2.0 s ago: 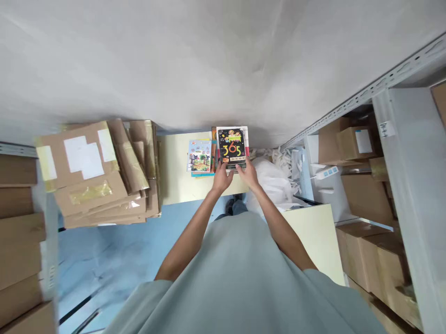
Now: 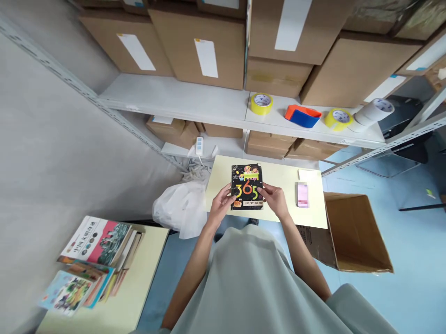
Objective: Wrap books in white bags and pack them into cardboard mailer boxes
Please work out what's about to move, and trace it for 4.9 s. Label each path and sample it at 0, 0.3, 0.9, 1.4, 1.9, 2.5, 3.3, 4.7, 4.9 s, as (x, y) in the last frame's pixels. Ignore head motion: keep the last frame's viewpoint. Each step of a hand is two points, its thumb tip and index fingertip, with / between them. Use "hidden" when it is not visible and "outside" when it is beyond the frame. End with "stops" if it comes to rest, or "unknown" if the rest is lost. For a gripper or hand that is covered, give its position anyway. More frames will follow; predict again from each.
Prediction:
black 365 book: (247, 186) (261, 182) (261, 178) (251, 173) (248, 175) (249, 175) (253, 180) (255, 179) (256, 176)
left hand: (236, 196)/(233, 184) (253, 184)/(249, 182) (258, 180)/(254, 179) (255, 186)/(250, 177) (236, 172)/(235, 182) (250, 175)/(248, 182) (245, 178)/(243, 180) (244, 182)/(243, 177) (246, 175)/(241, 183)
right hand: (258, 188)/(256, 183) (274, 182)/(269, 178) (271, 176)/(267, 172) (255, 173)/(255, 178) (258, 170)/(254, 174) (247, 175)/(248, 175) (266, 178)/(257, 180) (267, 181)/(265, 178) (267, 174)/(269, 184)

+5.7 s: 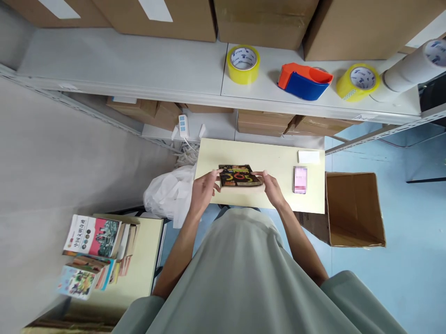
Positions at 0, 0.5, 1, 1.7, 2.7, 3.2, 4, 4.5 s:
black 365 book: (240, 176) (261, 177) (248, 180) (212, 181) (212, 157) stops
white foam wrapping bag: hidden hidden hidden hidden hidden (184, 194) (192, 179) (215, 177)
left hand: (218, 170)/(224, 172) (259, 194)/(265, 195) (245, 180)/(237, 171) (219, 180)/(222, 178) (196, 168)/(197, 159) (185, 204)/(181, 197) (177, 189)/(177, 185) (186, 178)/(190, 180)
right hand: (262, 171)/(252, 177) (256, 182)/(255, 180) (264, 182)/(260, 180) (216, 198)/(214, 196) (216, 167)/(219, 164) (202, 190)/(204, 189) (181, 182)/(186, 183) (207, 171)/(216, 176)

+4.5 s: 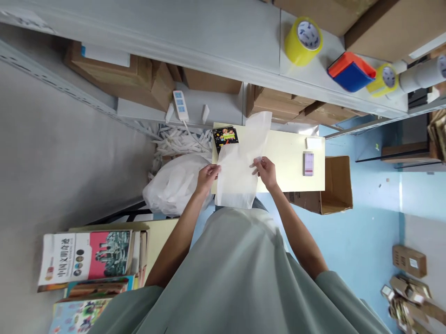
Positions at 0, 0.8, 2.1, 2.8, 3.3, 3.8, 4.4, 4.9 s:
black 365 book: (225, 140) (225, 140) (225, 140) (224, 144) (223, 140) (257, 146) (280, 161) (278, 161)
white foam wrapping bag: (240, 165) (249, 160) (252, 165) (256, 165) (256, 165) (256, 165) (256, 165) (241, 162)
left hand: (223, 167)/(220, 169) (249, 162)/(241, 168) (268, 171)/(260, 154) (225, 156)/(219, 158) (217, 145)/(213, 149) (255, 153)/(245, 158) (276, 167)/(269, 170) (276, 167)/(268, 170)
right hand: (255, 157)/(255, 163) (274, 165)/(275, 164) (280, 168)/(281, 157) (235, 168)/(236, 156) (235, 167)/(235, 156) (276, 155)/(266, 154) (290, 166)/(284, 167) (292, 167)/(290, 165)

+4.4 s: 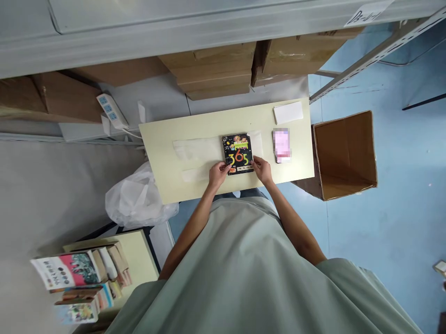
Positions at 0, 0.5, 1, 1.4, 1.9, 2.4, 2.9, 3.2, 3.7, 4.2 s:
black 365 book: (238, 153) (236, 153) (231, 153) (230, 155) (228, 158) (230, 156) (226, 155) (225, 156) (212, 163) (204, 168)
white foam wrapping bag: (213, 156) (212, 156) (211, 157) (209, 162) (207, 161) (206, 162) (204, 164) (204, 166) (198, 164) (202, 166)
left hand: (233, 163)/(228, 167) (231, 163)/(226, 166) (227, 163)/(222, 165) (226, 164)/(220, 168) (228, 169)/(223, 171) (228, 173)/(221, 164) (242, 169)/(234, 166) (237, 171)/(239, 172) (211, 180)/(210, 181) (197, 181)/(195, 182)
right hand: (250, 159)/(249, 158) (258, 157)/(259, 154) (255, 153)/(257, 157) (257, 148)/(259, 153) (236, 158)/(235, 160) (233, 148)/(240, 147) (234, 150)/(236, 141) (233, 148)/(231, 132) (213, 157)/(206, 150) (191, 158)/(186, 154)

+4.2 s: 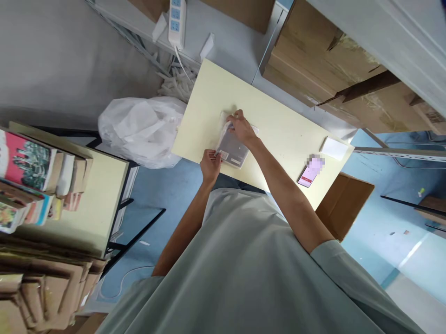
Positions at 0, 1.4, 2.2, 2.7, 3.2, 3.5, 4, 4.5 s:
black 365 book: (235, 146) (213, 113) (210, 110) stops
white foam wrapping bag: (233, 143) (213, 113) (210, 110) stops
left hand: (220, 153)/(217, 152) (200, 111)/(201, 106) (181, 152)/(181, 145) (140, 205)/(144, 197) (31, 289)/(29, 276) (31, 307)/outside (23, 318)/outside outside
right hand: (229, 129)/(226, 121) (218, 125)/(228, 116) (217, 151)/(217, 141) (194, 179)/(195, 171) (114, 247)/(127, 229) (82, 279)/(100, 256) (42, 306)/(69, 277) (2, 319)/(36, 285)

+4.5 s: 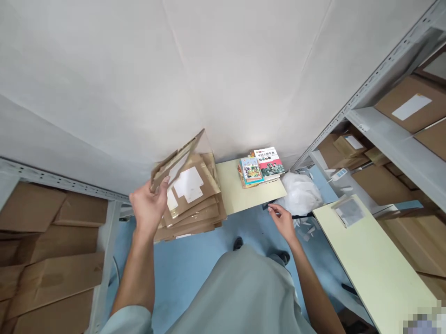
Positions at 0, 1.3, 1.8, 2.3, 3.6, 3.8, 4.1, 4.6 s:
cardboard mailer box: (177, 161) (433, 259) (428, 251) (433, 255) (442, 263) (431, 263) (426, 261) (427, 262)
left hand: (166, 178)/(164, 181) (409, 243)/(392, 235) (396, 237)/(397, 236) (411, 228)/(396, 230) (415, 253)/(415, 235) (406, 247)/(404, 240) (399, 243)/(397, 240) (398, 244)/(398, 241)
right hand: (269, 208)/(267, 206) outside unknown

